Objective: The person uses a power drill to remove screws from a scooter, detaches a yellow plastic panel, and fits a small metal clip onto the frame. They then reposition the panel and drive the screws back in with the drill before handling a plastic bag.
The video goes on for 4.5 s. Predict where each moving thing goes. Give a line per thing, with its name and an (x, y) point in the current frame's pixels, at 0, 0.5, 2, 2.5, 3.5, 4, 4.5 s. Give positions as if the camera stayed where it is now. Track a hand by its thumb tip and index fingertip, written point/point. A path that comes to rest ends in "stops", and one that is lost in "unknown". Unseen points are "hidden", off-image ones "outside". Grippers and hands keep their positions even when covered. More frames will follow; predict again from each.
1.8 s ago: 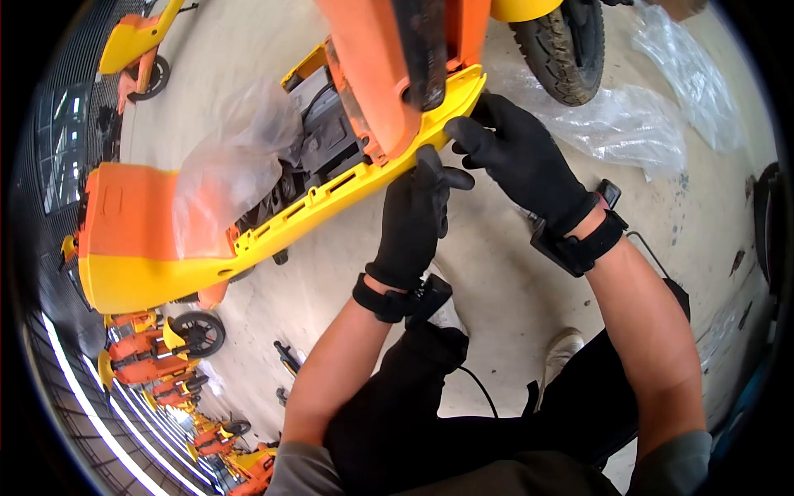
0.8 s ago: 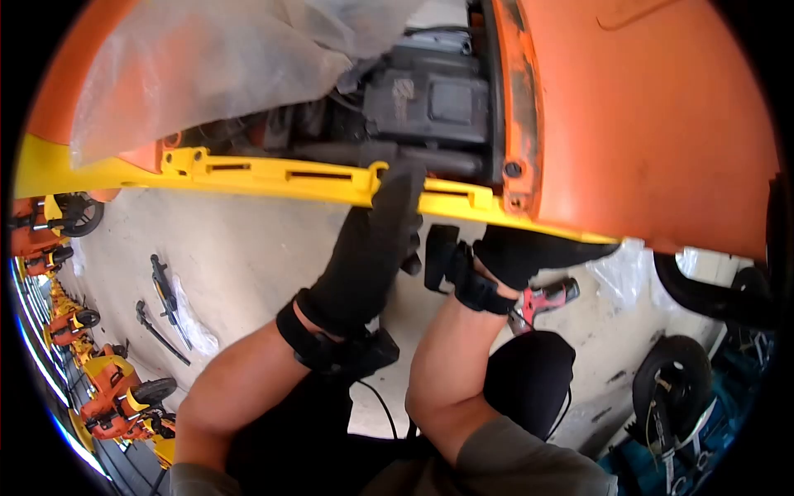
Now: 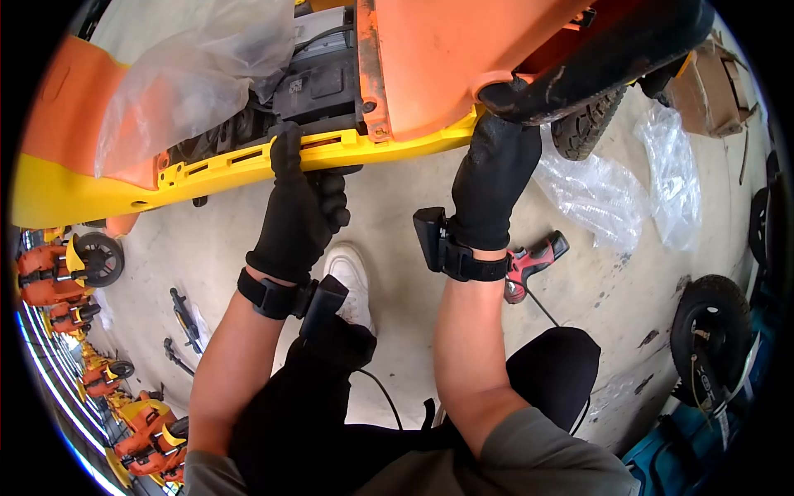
yellow plastic side panel: (347, 148) (347, 148) (353, 148) (352, 148) (392, 140) (336, 142) (288, 154)
left hand: (289, 122)/(346, 151) (287, 123)/(350, 155) (287, 119)/(360, 158) (286, 118)/(359, 161) (309, 111)/(345, 142) (232, 125)/(313, 171) (249, 128)/(298, 159)
right hand: (501, 97)/(483, 85) (500, 100)/(490, 98) (536, 115)/(499, 81) (535, 96)/(502, 81) (468, 88)/(475, 82) (475, 133)/(449, 104) (465, 121)/(472, 102)

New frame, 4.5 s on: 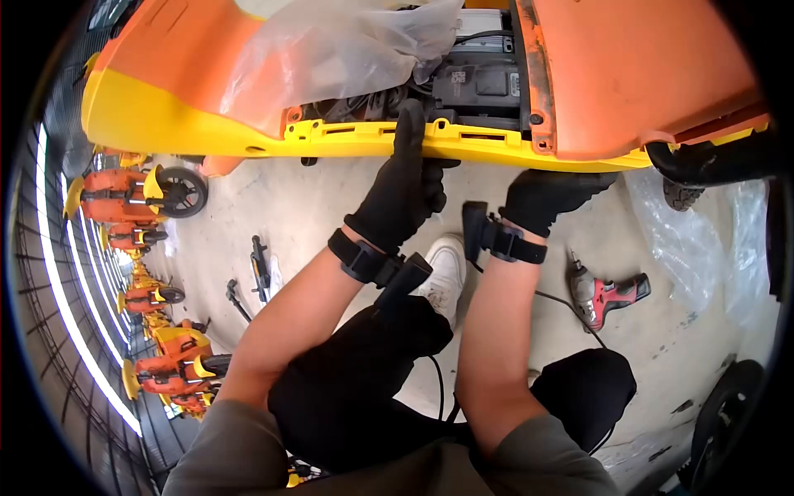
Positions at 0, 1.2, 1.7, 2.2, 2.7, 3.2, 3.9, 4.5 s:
red and gray power drill: (598, 296) (598, 296) (598, 296) (595, 302) (601, 318) (657, 346) (627, 347) (620, 343)
left hand: (407, 106)/(446, 147) (497, 222)/(524, 221) (513, 229)/(535, 244) (549, 272)/(571, 261) (567, 267)/(584, 253) (569, 270)/(586, 257) (589, 272)/(591, 266) (585, 274)/(582, 272)
right hand: (605, 154)/(608, 136) (634, 238)/(642, 237) (601, 330)/(629, 304) (618, 306)/(615, 285) (608, 341)/(616, 310) (633, 382)/(636, 329) (607, 380)/(614, 337) (592, 372)/(602, 334)

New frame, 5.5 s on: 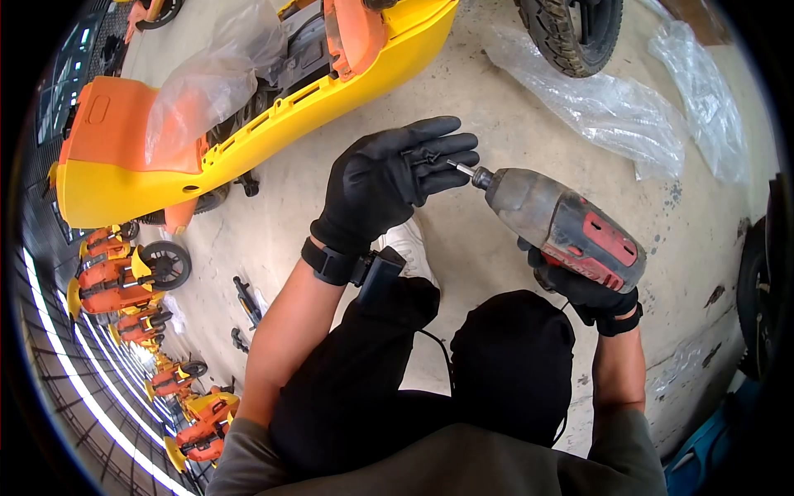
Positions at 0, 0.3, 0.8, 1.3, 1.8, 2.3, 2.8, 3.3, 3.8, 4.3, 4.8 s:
red and gray power drill: (572, 236) (570, 232) (569, 233) (568, 233) (565, 228) (563, 230) (565, 231) (561, 230) (566, 212) (535, 161) (492, 153)
small black screw: hidden hidden hidden hidden (437, 156) (434, 164) (442, 162) (441, 167) (446, 119) (433, 10) (432, 8)
left hand: (398, 121)/(455, 119) (421, 149)/(450, 124) (407, 143)/(439, 123) (411, 141)/(436, 132) (418, 153)/(439, 139) (419, 154)/(438, 143) (431, 157)/(444, 144) (429, 162)/(440, 152) (358, 103)/(432, 120) (376, 122)/(394, 109) (374, 130)/(391, 115)
right hand: (548, 271)/(549, 227) (544, 266)/(543, 232) (541, 266)/(543, 229) (539, 274)/(541, 230) (541, 268)/(540, 223) (537, 272)/(533, 225) (535, 272)/(532, 228) (534, 270)/(529, 229) (538, 252)/(524, 199) (520, 170)/(505, 132) (473, 160)/(477, 128)

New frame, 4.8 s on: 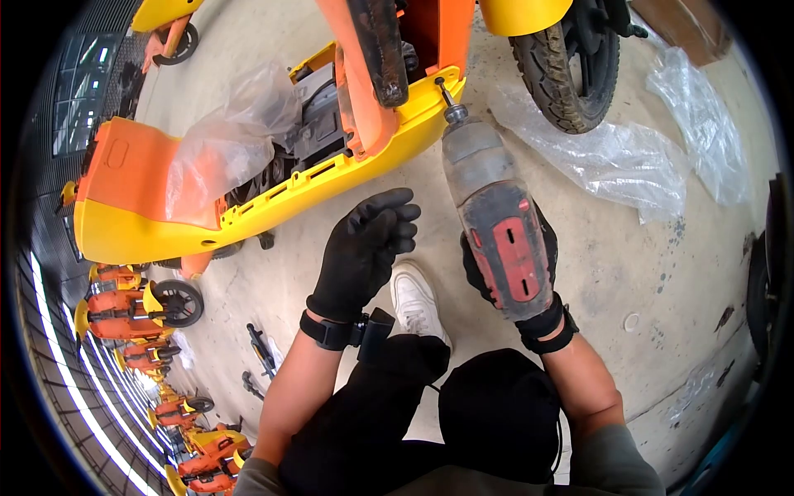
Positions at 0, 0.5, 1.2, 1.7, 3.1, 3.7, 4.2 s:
red and gray power drill: (499, 223) (490, 226) (489, 226) (497, 229) (496, 220) (494, 255) (582, 276)
left hand: (389, 210)/(404, 192) (378, 214)/(409, 212) (392, 228)/(410, 221) (390, 218)/(408, 198) (403, 238)/(420, 221) (386, 229)/(403, 220) (398, 226)/(418, 206)
right hand: (480, 236)/(484, 204) (503, 225)/(477, 204) (489, 245)/(471, 203) (492, 251)/(471, 212) (497, 230)/(486, 193) (492, 259)/(480, 222) (547, 316)/(539, 271)

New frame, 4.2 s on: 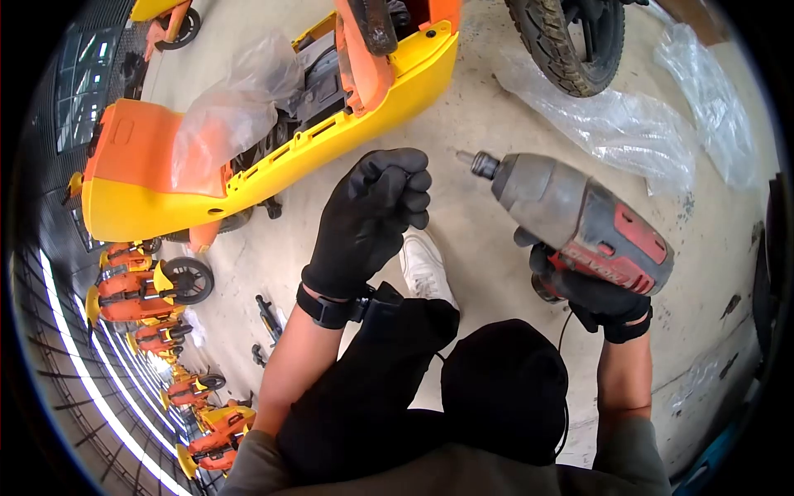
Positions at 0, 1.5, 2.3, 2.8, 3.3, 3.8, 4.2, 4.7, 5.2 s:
yellow plastic side panel: (306, 146) (306, 146) (291, 158) (292, 154) (292, 154) (292, 150) (295, 156) stops
red and gray power drill: (586, 233) (563, 249) (577, 79) (561, 54) (551, 44) (552, 45) (638, 120) (572, 252) (574, 194)
small black screw: hidden (430, 186) (423, 45) (408, 48) (406, 46) (406, 41) hidden hidden hidden
left hand: (393, 173)/(415, 156) (410, 182)/(430, 165) (425, 95)/(382, 77) (424, 87)/(385, 66) (420, 92)/(382, 73) (416, 91)/(390, 57) (391, 99)/(362, 75) (306, 156)/(349, 165) (338, 192)/(365, 178)
right hand: (550, 274)/(541, 227) (532, 291)/(521, 242) (585, 111)/(541, 84) (569, 87)/(526, 65) (565, 87)/(532, 79) (562, 89)/(536, 87) (629, 174)/(591, 145) (572, 277)/(574, 259) (554, 255)/(542, 205)

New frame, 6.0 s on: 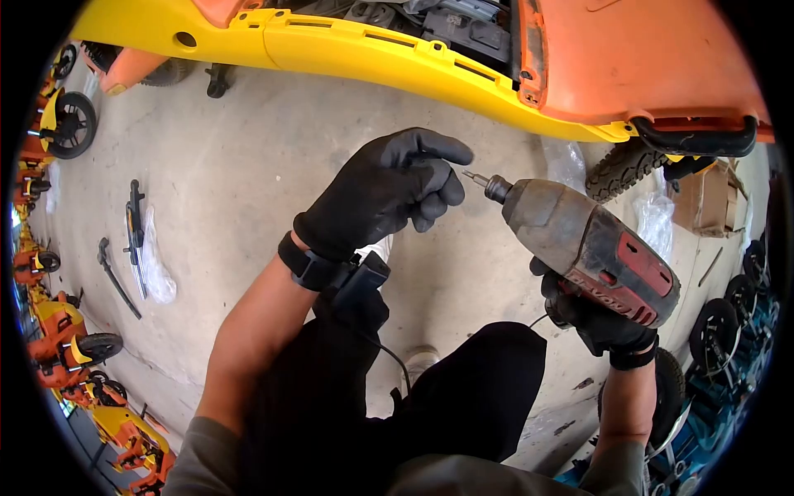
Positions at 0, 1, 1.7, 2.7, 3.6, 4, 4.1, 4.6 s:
red and gray power drill: (595, 260) (585, 272) (598, 244) (641, 229) (648, 101) (634, 71) (628, 69) (731, 75)
small black screw: hidden (460, 190) (476, 176) (503, 152) (526, 96) stops
left hand: (438, 161)/(464, 154) (453, 167)/(463, 177) (457, 152)/(472, 159) (420, 84)/(484, 141) (482, 56)/(499, 106) (481, 56)/(499, 104) (482, 57)/(498, 104) (485, 71)/(493, 127)
right hand: (556, 306)/(548, 263) (587, 291)/(574, 244) (572, 297)/(553, 245) (611, 292)/(597, 242) (644, 147)/(625, 129) (641, 120)/(621, 117) (637, 115)/(616, 115) (736, 142)/(698, 139)

